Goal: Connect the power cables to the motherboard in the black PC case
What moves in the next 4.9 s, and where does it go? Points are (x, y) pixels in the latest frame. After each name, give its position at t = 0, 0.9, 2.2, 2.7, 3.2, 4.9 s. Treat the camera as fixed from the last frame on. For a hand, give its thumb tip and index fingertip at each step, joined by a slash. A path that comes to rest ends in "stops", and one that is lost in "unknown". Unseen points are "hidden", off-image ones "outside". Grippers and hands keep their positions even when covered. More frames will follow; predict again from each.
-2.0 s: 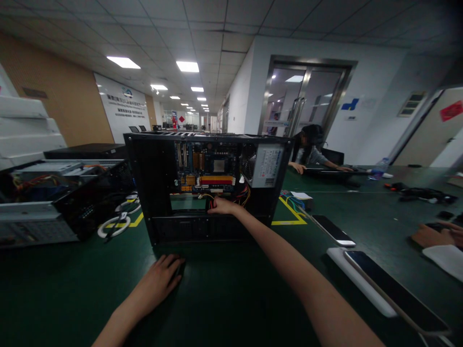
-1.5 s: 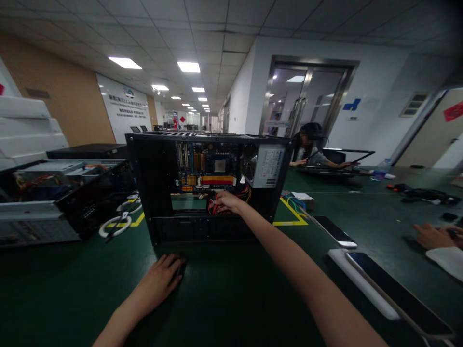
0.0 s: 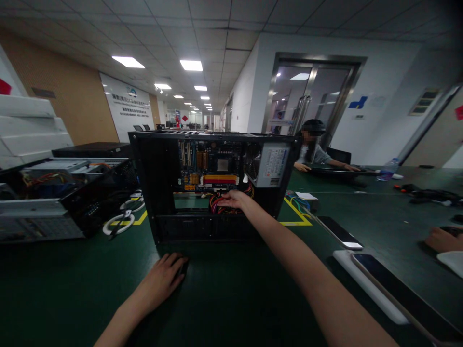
multicolored power cable bundle: (224, 204) (224, 206) (236, 201) (236, 201) (231, 203) hidden
right hand: (224, 198)/(223, 194) (222, 199)/(222, 200) (221, 224)/(219, 225) (221, 223)/(221, 225) (213, 212)/(218, 214) unknown

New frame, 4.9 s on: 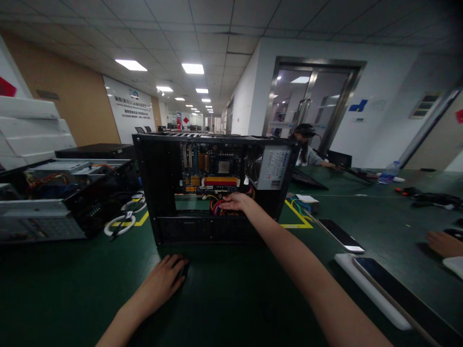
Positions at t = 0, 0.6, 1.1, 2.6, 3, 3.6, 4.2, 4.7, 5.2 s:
multicolored power cable bundle: hidden (225, 207) (224, 205) (237, 203) (235, 204) (232, 205) (224, 205) stops

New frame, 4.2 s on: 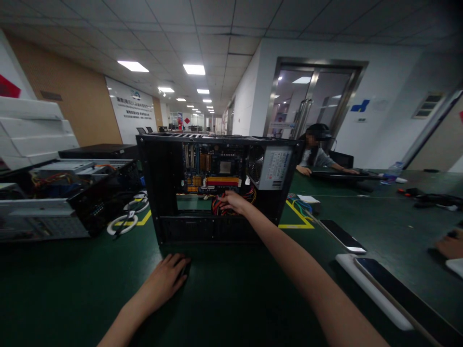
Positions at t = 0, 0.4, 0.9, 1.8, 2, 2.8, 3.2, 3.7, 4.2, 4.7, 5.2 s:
multicolored power cable bundle: (225, 205) (226, 206) (225, 206) (225, 206) (226, 206) (233, 204) (235, 203) (236, 203) (237, 202) (234, 203) (226, 204)
right hand: (219, 200)/(220, 198) (226, 201)/(225, 200) (226, 200)/(225, 198) (227, 197)/(226, 196) (227, 198)/(226, 197) (230, 195)/(230, 196) (228, 195)/(228, 195) (220, 219)/(216, 219) (220, 223)/(217, 223) (218, 214)/(220, 211) (220, 200)/(224, 195)

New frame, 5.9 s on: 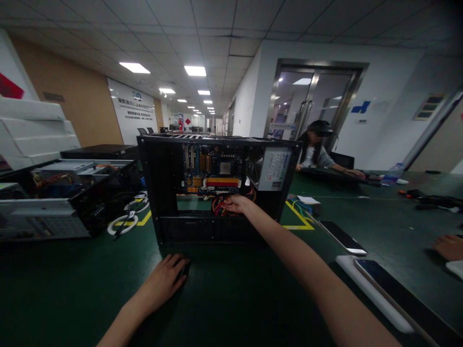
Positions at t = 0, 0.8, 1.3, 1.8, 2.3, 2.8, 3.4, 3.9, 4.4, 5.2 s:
multicolored power cable bundle: (225, 206) (225, 206) (225, 207) (234, 204) (235, 204) (236, 204) (237, 204) (231, 205) (225, 206) (225, 206)
right hand: (227, 204)/(225, 199) (227, 202)/(225, 197) (226, 200)/(225, 199) (234, 197)/(233, 195) (223, 208)/(223, 208) (221, 222)/(220, 223) (219, 222)/(220, 223) (216, 209)/(217, 210) (221, 199)/(224, 197) (227, 199)/(226, 196)

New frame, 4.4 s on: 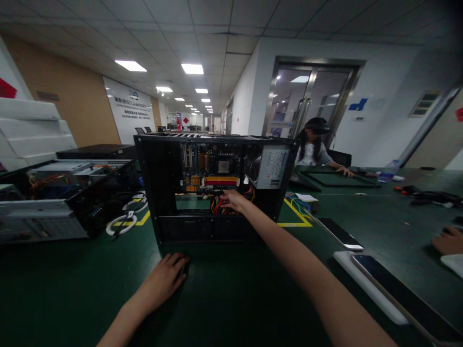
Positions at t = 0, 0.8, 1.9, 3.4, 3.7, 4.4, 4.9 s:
right hand: (220, 198)/(223, 195) (225, 198)/(225, 194) (226, 196)/(226, 192) (224, 198)/(222, 199) (216, 212)/(213, 212) unknown

